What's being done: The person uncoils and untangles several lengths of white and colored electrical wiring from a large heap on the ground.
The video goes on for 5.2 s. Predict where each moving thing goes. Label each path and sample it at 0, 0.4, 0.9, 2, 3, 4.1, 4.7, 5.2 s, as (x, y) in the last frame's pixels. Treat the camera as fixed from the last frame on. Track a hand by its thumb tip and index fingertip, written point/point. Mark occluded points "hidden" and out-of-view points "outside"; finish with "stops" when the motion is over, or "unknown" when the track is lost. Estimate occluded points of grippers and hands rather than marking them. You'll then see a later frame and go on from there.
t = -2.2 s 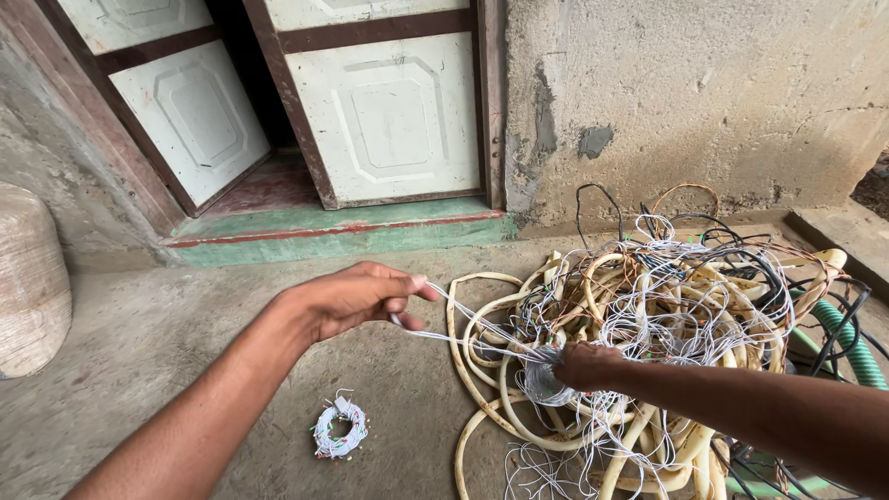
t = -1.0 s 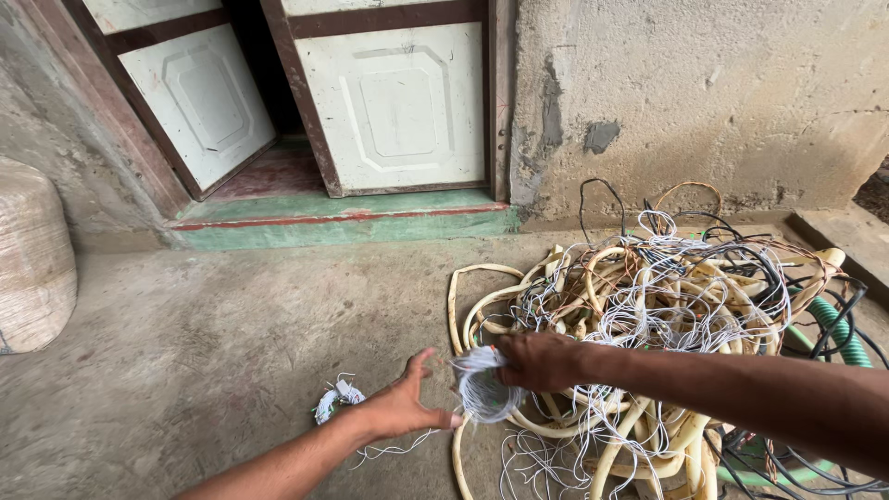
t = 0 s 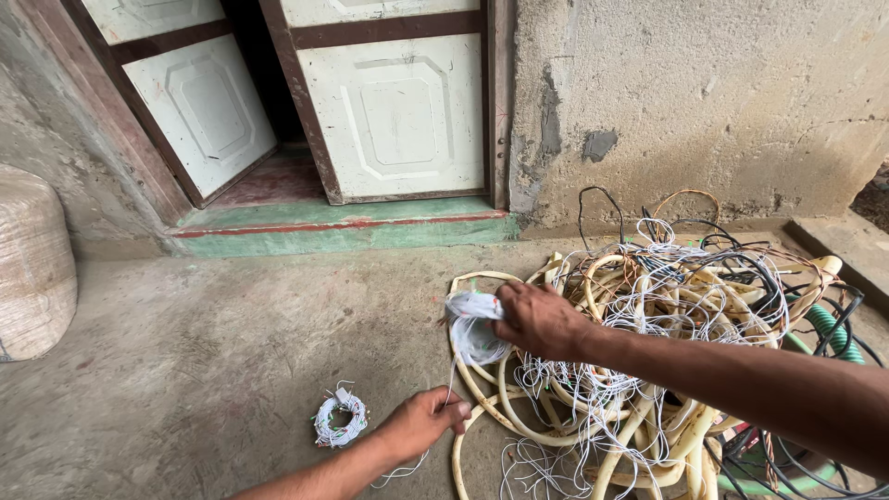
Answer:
large coil of white string-light wire: (478, 328) (480, 336) (489, 316) (538, 414) (468, 476) (464, 397) (466, 413) (461, 417)
left hand: (468, 409)/(465, 416) (474, 410)/(419, 333) (443, 377)/(447, 383) (435, 284)/(433, 281) (438, 347)/(429, 347) (446, 381)/(443, 339) (464, 389)/(475, 341) (473, 400)/(492, 361)
right hand: (499, 323)/(509, 308) (492, 327)/(505, 311) (508, 314)/(521, 299) (536, 403)/(543, 382) (484, 467)/(475, 460) (476, 385)/(481, 399) (488, 359)/(467, 359) (508, 357)/(518, 387)

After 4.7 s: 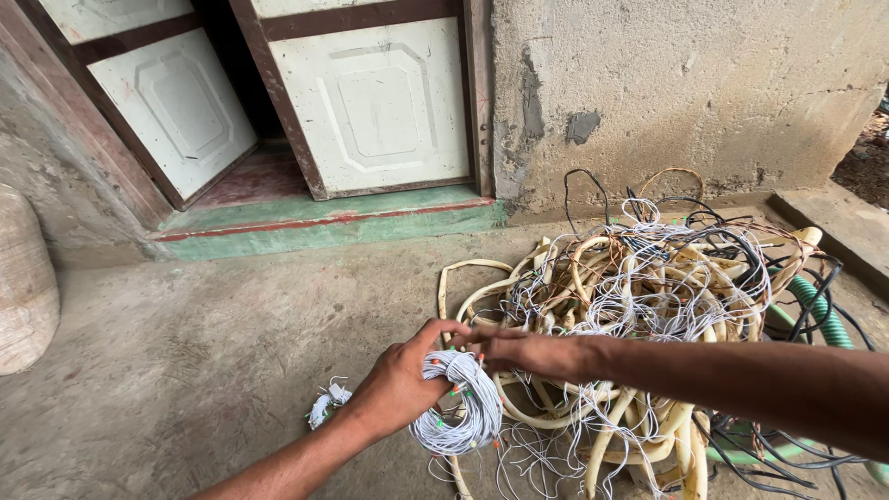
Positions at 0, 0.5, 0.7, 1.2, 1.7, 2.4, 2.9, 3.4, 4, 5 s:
large coil of white string-light wire: (456, 403) (451, 407) (466, 397) (459, 379) (440, 363) (430, 366) (444, 351) (439, 377) (427, 378) (461, 406)
left hand: (454, 380)/(462, 331) (462, 389)/(480, 350) (469, 374)/(482, 343) (445, 354)/(451, 337) (427, 343)/(421, 334) (423, 356)/(408, 345) (439, 346)/(422, 332) (438, 365)/(441, 356) (414, 371)/(404, 349) (471, 394)/(449, 396)
right hand: (476, 348)/(457, 350) (496, 345)/(507, 375) (490, 349)/(481, 369) (485, 382)/(494, 395) (471, 337)/(478, 329) (431, 378)/(432, 360) (443, 366)/(447, 360) (441, 376)/(444, 378) (442, 360)/(443, 374) (434, 346)/(422, 368)

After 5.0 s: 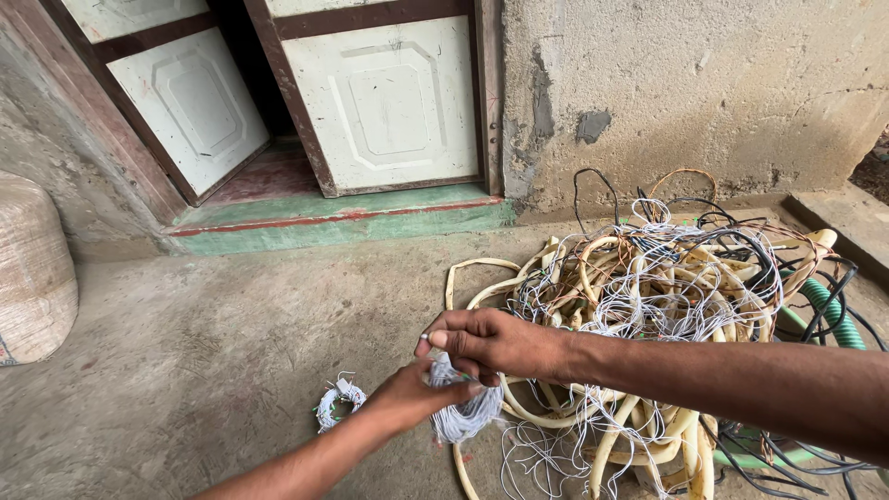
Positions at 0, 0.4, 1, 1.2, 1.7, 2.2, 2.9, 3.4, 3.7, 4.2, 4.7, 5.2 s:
large coil of white string-light wire: (464, 400) (455, 389) (459, 387) (450, 409) (414, 374) (397, 388) (441, 396) (453, 385) (459, 383) (459, 373) (458, 378) (447, 379)
left hand: (474, 389)/(453, 390) (461, 376)/(459, 351) (452, 376)/(446, 361) (450, 367)/(445, 375) (414, 332)/(404, 345) (394, 346)/(387, 366) (437, 332)/(439, 371) (456, 396)/(456, 349) (455, 381)/(459, 346) (459, 359)/(457, 337) (457, 364)/(449, 352) (446, 361)/(432, 368)
right hand: (437, 340)/(426, 361) (438, 350)/(431, 369) (483, 206)/(476, 228) (499, 191)/(485, 209) (503, 181)/(475, 180) (496, 203)/(499, 221) (458, 336)/(446, 342) (474, 330)/(483, 358) (478, 343)/(463, 357) (478, 362)/(472, 373) (490, 377)/(483, 374) (439, 385)/(452, 327)

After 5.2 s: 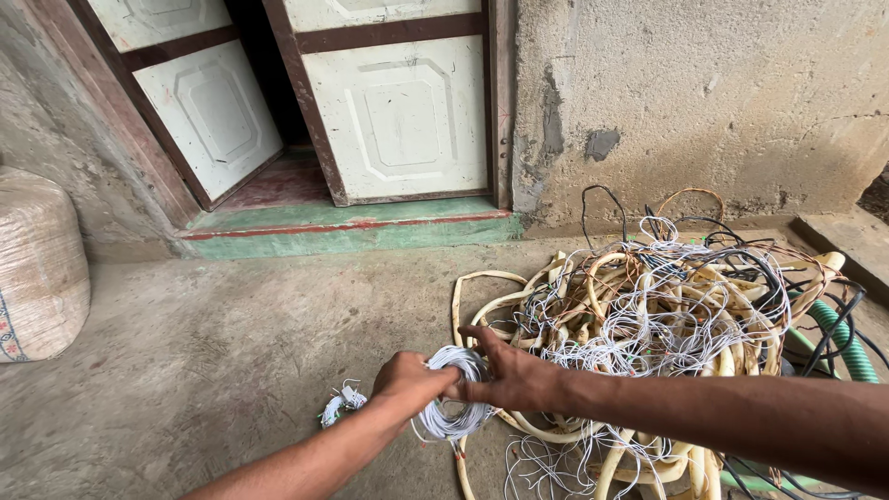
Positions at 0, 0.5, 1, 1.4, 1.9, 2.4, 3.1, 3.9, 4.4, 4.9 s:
large coil of white string-light wire: (456, 393) (457, 383) (446, 374) (451, 377) (436, 377) (416, 391) (413, 397) (460, 419) (466, 411) (480, 406)
left hand: (454, 375)/(440, 381) (459, 365)/(462, 372) (450, 356)/(452, 365) (461, 366)/(453, 359) (435, 363)/(415, 337) (421, 377)/(398, 351) (423, 361)/(414, 357) (466, 378)/(463, 381) (474, 390)/(463, 376) (491, 398)/(476, 369)
right hand: (448, 398)/(462, 341) (470, 387)/(469, 336) (456, 394)/(458, 361) (465, 383)/(469, 374) (451, 381)/(467, 374) (468, 271)/(441, 276) (528, 169)/(535, 184) (476, 378)/(451, 351) (491, 339)/(492, 348) (485, 334)/(482, 356)

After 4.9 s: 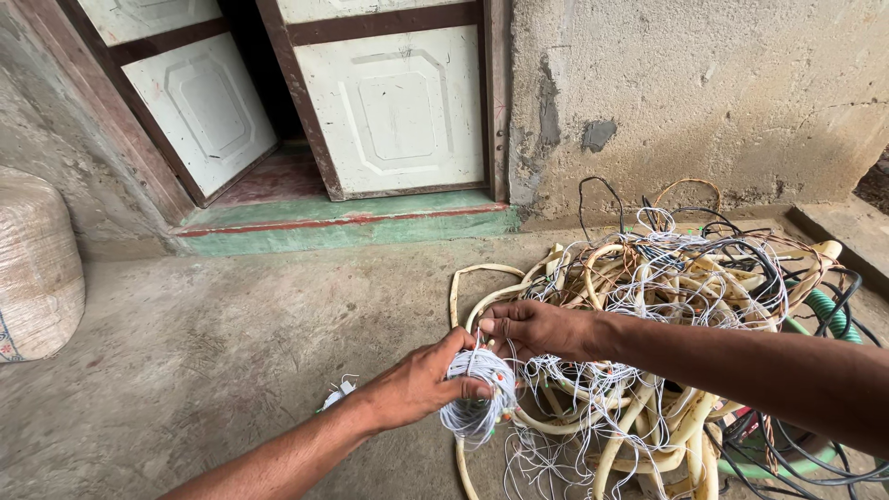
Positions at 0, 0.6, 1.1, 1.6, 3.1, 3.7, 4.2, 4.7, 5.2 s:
large coil of white string-light wire: (478, 394) (484, 395) (491, 378) (492, 394) (464, 389) (475, 363) (457, 353) (461, 364) (430, 378)
left hand: (488, 386)/(473, 358) (478, 396)/(477, 362) (478, 361)/(471, 335) (484, 373)/(481, 348) (463, 358)/(469, 365) (478, 361)/(471, 342) (463, 345)/(423, 312) (463, 345)/(438, 324) (456, 354)/(414, 326)
right hand: (482, 323)/(479, 345) (495, 344)/(490, 360) (501, 355)/(493, 374) (518, 412)/(524, 402) (467, 393)/(439, 336) (470, 319)/(475, 316) (459, 353)/(462, 350) (460, 294)/(455, 307) (493, 301)/(500, 307)

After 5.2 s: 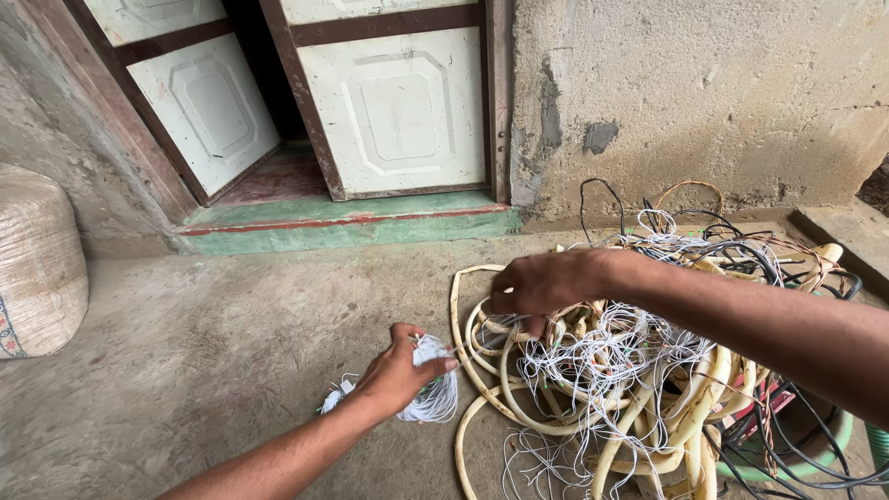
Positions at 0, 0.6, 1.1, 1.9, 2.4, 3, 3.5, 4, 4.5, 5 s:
large coil of white string-light wire: (428, 381) (434, 380) (437, 379) (486, 425) (480, 390) (471, 397) (474, 407) (474, 417) (480, 420) (473, 416)
left hand: (455, 357)/(413, 329) (449, 351)/(431, 336) (444, 382)/(429, 349) (495, 374)/(487, 393) (469, 339)/(482, 352) (447, 342)/(462, 360) (454, 373)/(472, 392) (451, 395)/(470, 408) (456, 399)/(475, 407) (461, 403)/(473, 401)
right hand: (491, 304)/(499, 310) (496, 237)/(479, 259) (516, 188)/(499, 209) (533, 240)/(520, 253) (478, 382)/(483, 342) (462, 402)/(487, 363) (471, 409)/(476, 345) (492, 420)/(452, 359) (490, 419)/(456, 377) (482, 415)/(454, 354)

